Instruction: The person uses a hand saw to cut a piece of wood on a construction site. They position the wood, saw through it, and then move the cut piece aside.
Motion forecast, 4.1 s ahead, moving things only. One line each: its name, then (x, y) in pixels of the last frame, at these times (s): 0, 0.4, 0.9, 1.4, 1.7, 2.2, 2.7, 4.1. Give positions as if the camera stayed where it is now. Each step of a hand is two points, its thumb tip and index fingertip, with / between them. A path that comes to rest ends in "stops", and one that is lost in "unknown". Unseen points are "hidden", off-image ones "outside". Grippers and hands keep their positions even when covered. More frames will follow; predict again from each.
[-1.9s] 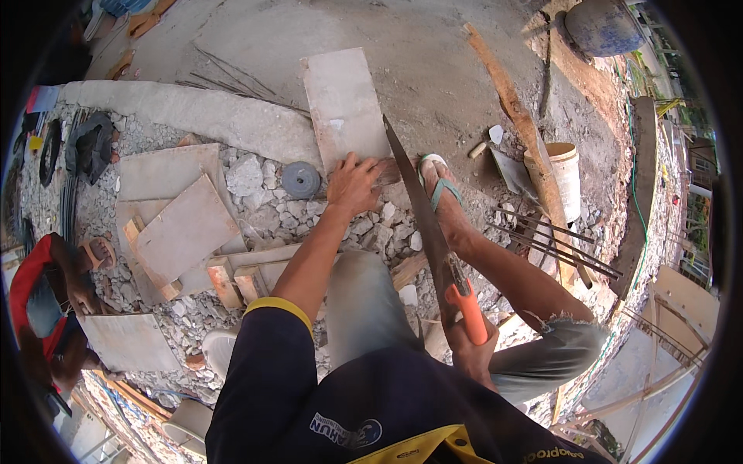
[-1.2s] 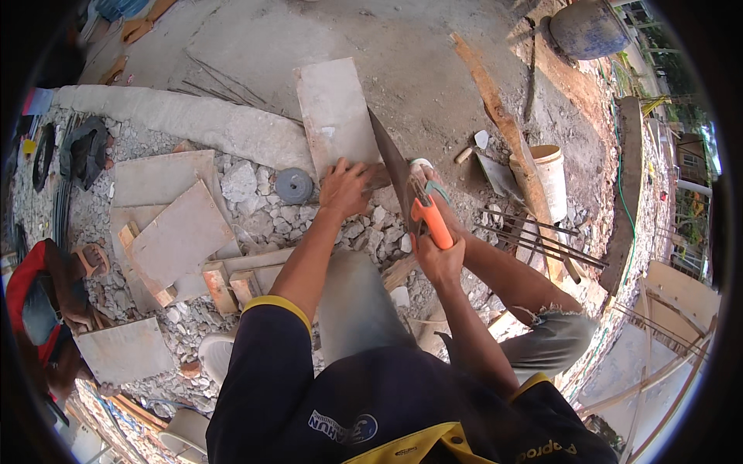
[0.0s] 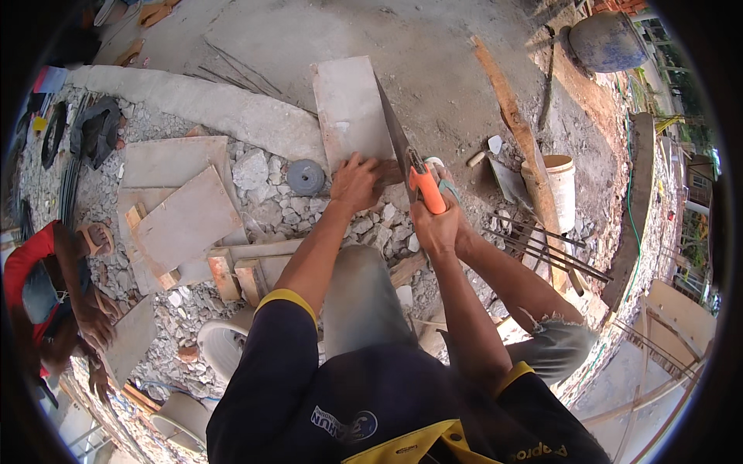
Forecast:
hand saw with orange handle: (405, 153) (406, 160) (415, 184) (428, 228) (402, 150) (421, 198) (432, 241) (423, 214)
right hand: (424, 230)/(426, 229) (421, 229)/(423, 225) (425, 245)/(426, 241) (439, 279)/(439, 273) (421, 229)/(424, 228) (432, 256)/(434, 255) (439, 282)/(440, 272) (434, 267)/(434, 260)

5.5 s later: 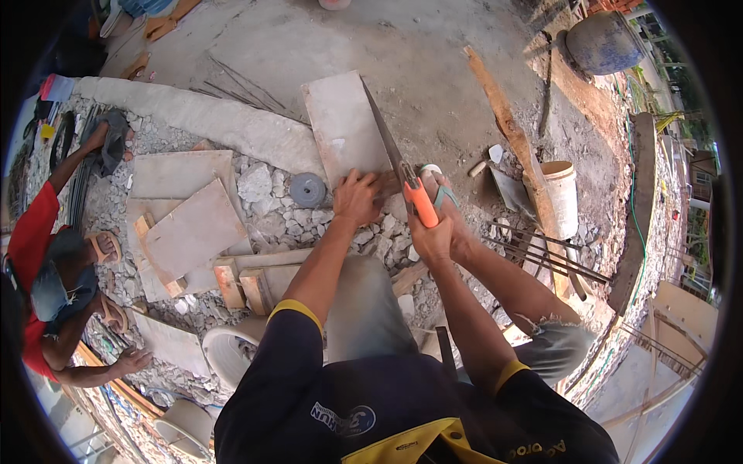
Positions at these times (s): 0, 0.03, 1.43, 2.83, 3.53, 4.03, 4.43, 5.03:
hand saw with orange handle: (398, 162) (402, 172) (418, 233) (542, 350) (547, 337) stops
plywood panel with wooden batten: (346, 130) (348, 130) (345, 124) (344, 132) (351, 144) (360, 144) (369, 144) (362, 131)
broken red brick with mortar: hidden hidden hidden (535, 269) (535, 269) (530, 268) (527, 273) (515, 281)
left hand: (378, 203)/(383, 180) (379, 201)/(384, 178) (378, 200)/(384, 175) (357, 184)/(368, 158) (355, 179)/(362, 151) (339, 185)/(341, 151) (340, 194)/(345, 161) (350, 182)/(337, 147)
right hand: (424, 265)/(425, 265) (427, 268)/(428, 266) (428, 283)/(433, 262) (496, 378)/(513, 377) (492, 272)/(531, 263) (504, 247)/(531, 225) (502, 265)/(520, 235) (486, 283)/(522, 277)

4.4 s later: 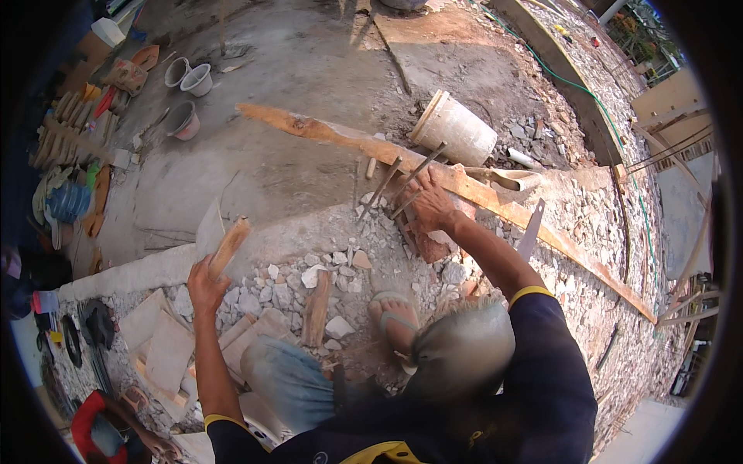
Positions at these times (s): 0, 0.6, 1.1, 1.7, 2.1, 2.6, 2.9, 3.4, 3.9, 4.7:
hand saw with orange handle: (526, 246) (526, 246) (526, 246) (526, 246) (526, 246) (526, 246) (526, 246) (526, 246) (579, 257) (703, 290)
plywood panel with wooden batten: (216, 232) (182, 233) (186, 255) (228, 239) (230, 234) (232, 211) (226, 213) (229, 214) (234, 206) (237, 206)
broken red brick with mortar: (432, 223) (424, 239) (264, 255) (295, 268) (295, 268) (267, 272) stops
left hand: (221, 278)/(210, 254) (198, 268)/(178, 252) (219, 276)/(195, 257) (286, 264)/(263, 247) (296, 271)/(261, 245) (270, 271)/(250, 238) (274, 254)/(249, 238) (277, 259)/(247, 240) (275, 262)/(253, 236) (235, 234)/(230, 244)
right hand: (414, 235)/(406, 196) (411, 261)/(436, 229) (295, 286)/(281, 241) (363, 291)/(361, 266) (352, 293)/(345, 270) (280, 266)/(289, 253) (379, 276)/(380, 266) (451, 278)/(456, 266) (482, 292)/(487, 281) (631, 356)/(650, 333)

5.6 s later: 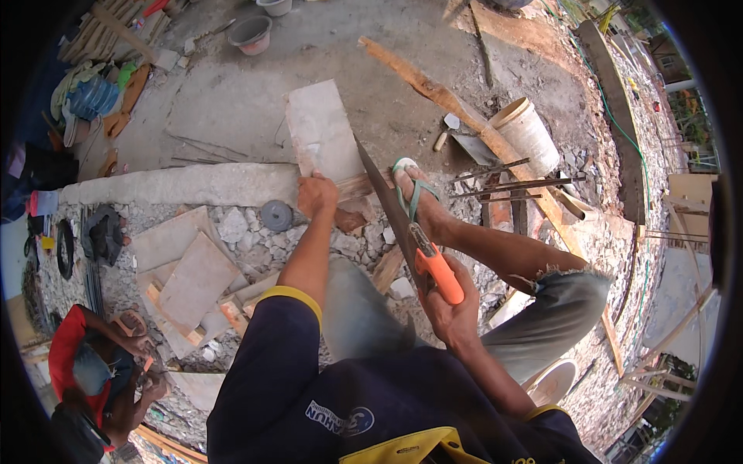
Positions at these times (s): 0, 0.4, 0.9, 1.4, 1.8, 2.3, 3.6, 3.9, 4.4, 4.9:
hand saw with orange handle: (405, 230) (393, 195) (371, 179) (362, 188) (354, 177) (376, 216) (374, 225) (363, 185) (384, 225) (385, 234)
right hand: (434, 299)/(440, 268) (416, 282)/(420, 246) (404, 252)/(408, 223) (407, 261)/(409, 234) (404, 248)/(403, 234) (418, 277)/(419, 255) (421, 290)/(420, 273) (404, 251)/(405, 242) (425, 282)/(422, 265) (429, 291)/(426, 271)

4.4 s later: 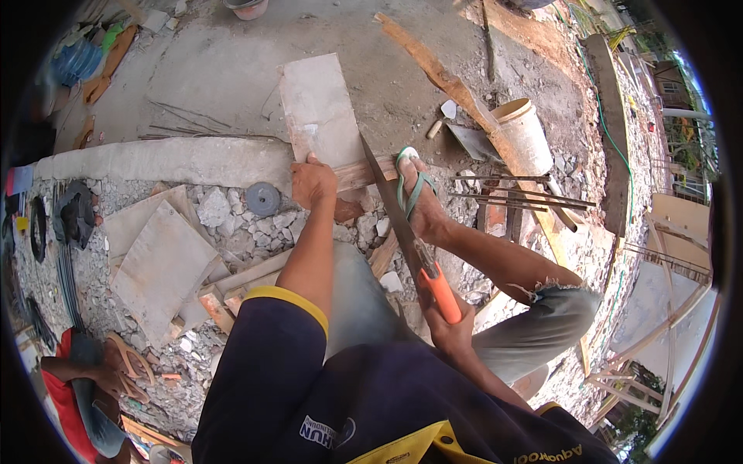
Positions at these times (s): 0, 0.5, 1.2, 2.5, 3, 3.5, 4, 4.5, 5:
hand saw with orange handle: (407, 238) (412, 251) (396, 203) (402, 222) (410, 256) (574, 151) (694, 262) hidden hidden
plywood panel with wooden batten: (324, 118) (322, 120) (320, 118) (319, 118) (315, 118) (324, 115) (315, 114) (294, 81) (280, 78)
left hand: (313, 153)/(302, 167) (311, 156)/(299, 172) (311, 156)/(299, 172) (311, 157)/(301, 173) (308, 162)/(300, 178) (306, 156)/(300, 170) (300, 154)/(294, 168) (267, 141)/(264, 151) (231, 128)/(230, 122)
right hand: (422, 284)/(420, 265) (427, 294)/(424, 272) (411, 261)/(411, 246) (422, 281)/(420, 265) (424, 288)/(425, 272) (568, 313)/(586, 290) (582, 306)/(594, 292) (484, 249)/(485, 229) (480, 207)/(475, 185)

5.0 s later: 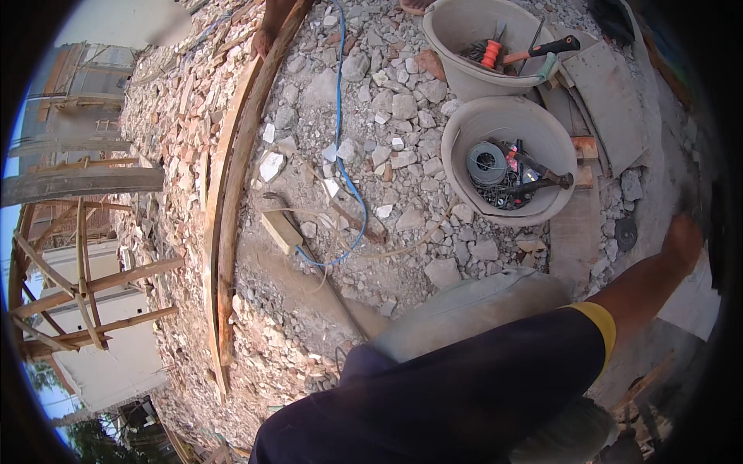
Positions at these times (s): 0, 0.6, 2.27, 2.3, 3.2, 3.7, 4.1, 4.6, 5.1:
plywood panel with wooden batten: (690, 290) (651, 340) (619, 204) (622, 201) (617, 113) stops
left hand: (683, 245)/(683, 243) (682, 294)/(692, 275) (626, 171)/(606, 169) (633, 169)/(613, 158) (630, 289)/(643, 257) (588, 316)/(604, 294) (580, 327)/(597, 310) (584, 326)/(600, 307) (584, 322)/(600, 306)
right hand: (560, 415)/(574, 410) (670, 360)/(692, 346) (648, 255)/(637, 256) (650, 251)/(638, 253) (659, 212)/(663, 202) (622, 302)/(637, 286) (614, 306)/(635, 290) (611, 307)/(630, 285) (608, 300)/(628, 276)

